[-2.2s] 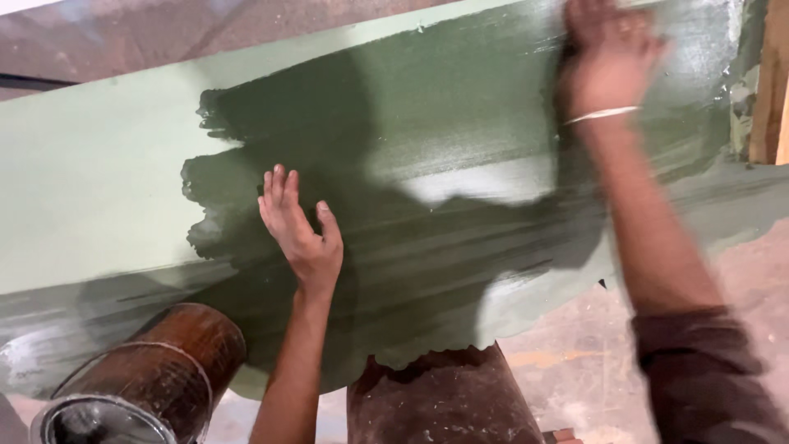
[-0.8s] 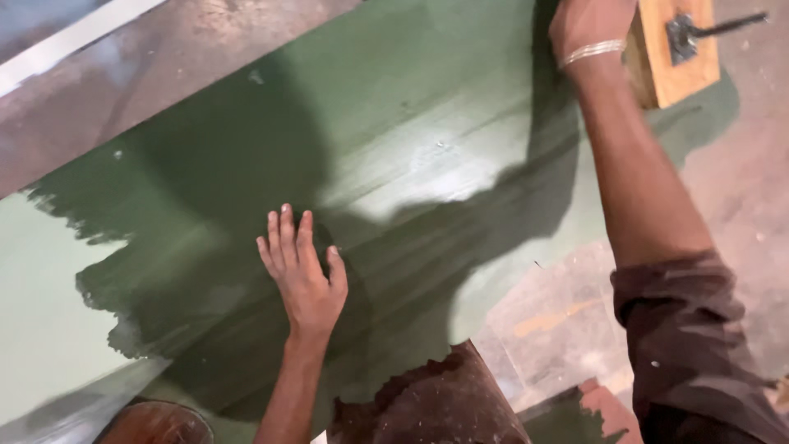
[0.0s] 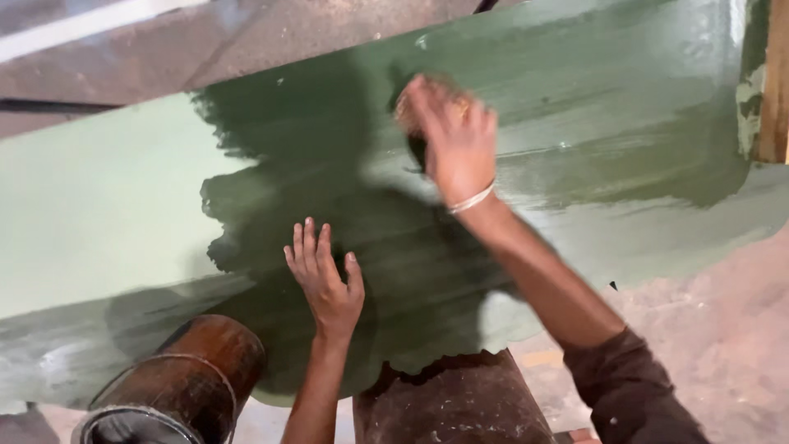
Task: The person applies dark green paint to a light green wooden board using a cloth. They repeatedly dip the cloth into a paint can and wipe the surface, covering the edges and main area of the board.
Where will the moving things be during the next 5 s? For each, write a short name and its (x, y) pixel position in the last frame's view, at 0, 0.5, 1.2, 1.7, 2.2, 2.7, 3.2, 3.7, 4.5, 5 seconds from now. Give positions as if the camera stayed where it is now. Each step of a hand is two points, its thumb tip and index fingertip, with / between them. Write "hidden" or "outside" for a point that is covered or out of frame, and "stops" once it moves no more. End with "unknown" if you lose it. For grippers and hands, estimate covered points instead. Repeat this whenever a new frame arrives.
paint-soaked cloth: (422, 104) (362, 72) (220, 102) outside (316, 111) (632, 46) (318, 164) (587, 106) (296, 231) (707, 158)
left hand: (350, 252)/(327, 224) (326, 255)/(309, 229) (324, 267)/(312, 242) (380, 250)/(374, 224) (364, 274)/(335, 251) (369, 282)/(345, 257) (336, 301)/(304, 281) (377, 281)/(351, 254) (317, 334)/(274, 311) (359, 293)/(320, 271)
right hand: (435, 141)/(416, 98) (375, 97)/(353, 73) (219, 130)/(192, 101) (665, 37)/outside (323, 154)/(302, 117) (606, 103)/(605, 45) (322, 202)/(303, 169) (573, 150)/(575, 108) (314, 262)/(291, 243) (660, 199)/(677, 147)

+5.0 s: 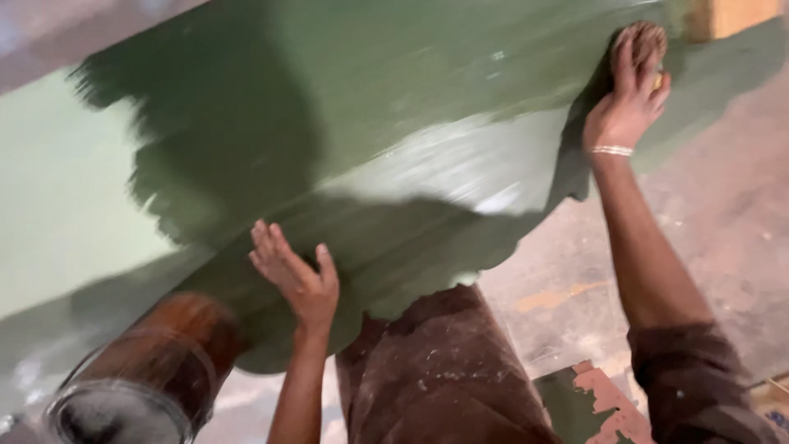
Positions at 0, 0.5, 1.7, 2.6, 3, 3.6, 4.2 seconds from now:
paint-soaked cloth: (641, 49) (238, 237) (310, 216) (185, 319) (187, 372) (134, 410) outside
left hand: (317, 246)/(270, 227) (293, 299)/(240, 269) (312, 326)/(281, 304) (110, 443)/(104, 425) (89, 423)/(87, 402) (32, 388)/(46, 363) outside
right hand: (604, 102)/(611, 44) (254, 272)/(222, 249) (328, 247)/(290, 224) (193, 335)/(201, 325) (188, 370)/(163, 342) (149, 402)/(117, 396) outside

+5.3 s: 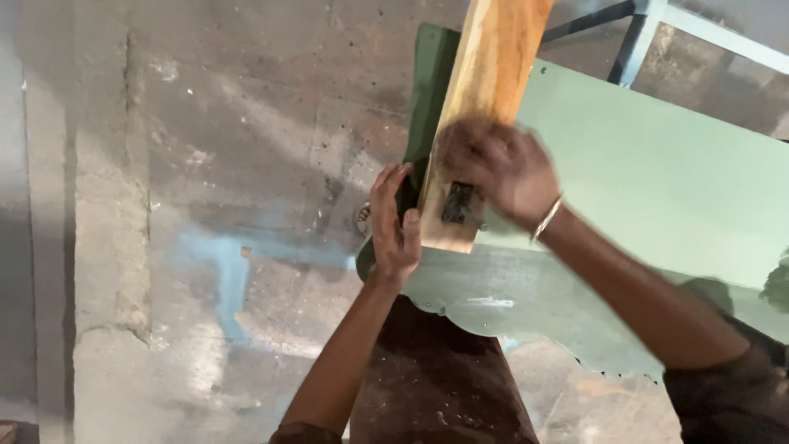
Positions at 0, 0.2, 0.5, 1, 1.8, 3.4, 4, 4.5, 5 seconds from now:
paint-soaked cloth: (466, 146) (500, 22) (461, 169) (456, 245) (426, 224) hidden (642, 245) (613, 244) (757, 286)
left hand: (415, 209)/(407, 172) (418, 207)/(408, 173) (405, 211)/(401, 179) (392, 238)/(394, 209) (359, 255)/(366, 230) (466, 283)/(458, 258) (487, 289)/(481, 265) (524, 292)/(524, 266) (525, 311)/(529, 288)
right hand: (473, 156)/(453, 139) (504, 47)/(491, 26) (470, 172)/(452, 150) (464, 276)/(442, 252) (437, 239)/(423, 227) unknown

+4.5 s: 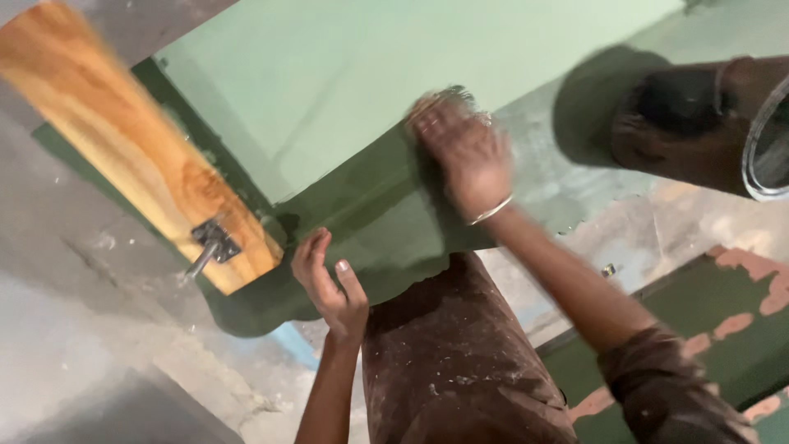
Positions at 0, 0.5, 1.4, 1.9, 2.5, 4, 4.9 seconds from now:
paint-soaked cloth: (441, 116) (668, 1) (742, 124) (765, 134) (496, 80) (418, 21) outside
left hand: (340, 260)/(326, 235) (368, 269)/(356, 246) (514, 211)/(504, 185) (504, 208)/(497, 185) (432, 208)/(420, 184) (331, 228)/(325, 207) (341, 203)/(322, 171)
right hand: (455, 152)/(428, 119) (609, 35)/outside (742, 114)/(738, 94) outside/(787, 102) (511, 84)/(502, 47) (428, 64)/(401, 25) outside

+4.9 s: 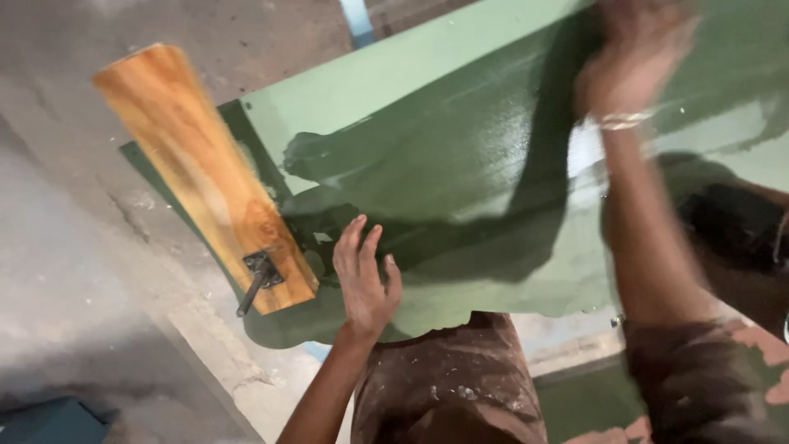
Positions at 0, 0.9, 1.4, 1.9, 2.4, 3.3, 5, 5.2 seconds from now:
paint-soaked cloth: (635, 15) (408, 94) (292, 134) (265, 116) (375, 254) (262, 323) hidden (243, 279)
left hand: (387, 256)/(376, 226) (396, 228)/(390, 195) (363, 292)/(359, 268) (357, 327)/(350, 310) (350, 342)/(340, 326) (247, 371)/(231, 360) (210, 364)/(203, 351) (217, 367)/(212, 352)
right hand: (625, 36)/(637, 3) outside (315, 179)/(278, 157) (303, 129)/(273, 122) (400, 271)/(373, 261) (284, 342)/(253, 333) (232, 171)/(219, 150) (263, 299)/(226, 277)

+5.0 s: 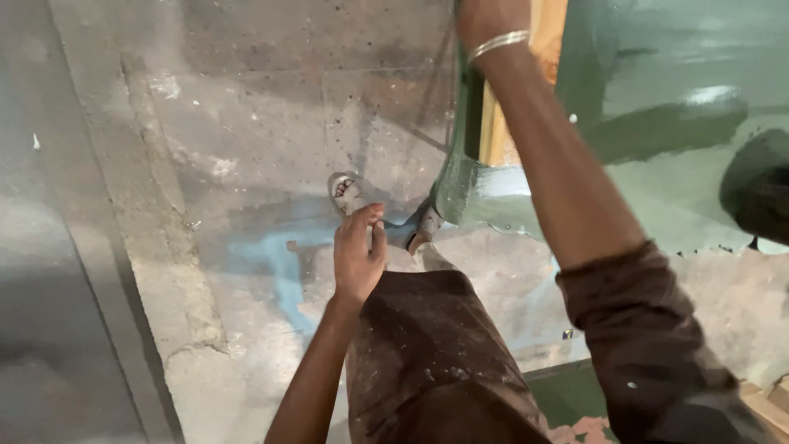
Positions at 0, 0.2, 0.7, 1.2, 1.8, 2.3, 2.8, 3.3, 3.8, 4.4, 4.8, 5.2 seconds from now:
paint-soaked cloth: hidden (460, 133) (654, 178) (512, 190) outside outside outside outside outside outside outside outside
metal paint can: (764, 200) (764, 200) (764, 200) (764, 200) (764, 200) (764, 200) (764, 200) (764, 200) (772, 195) outside outside outside
left hand: (378, 224)/(379, 206) (393, 225)/(394, 207) (439, 227)/(426, 199) (473, 231)/(455, 206) (673, 262)/(678, 241) outside outside outside outside outside outside outside
right hand: (474, 26)/(468, 1) (459, 165)/(448, 124) (634, 204)/(649, 168) (520, 209)/(515, 185) outside outside outside outside outside outside outside outside

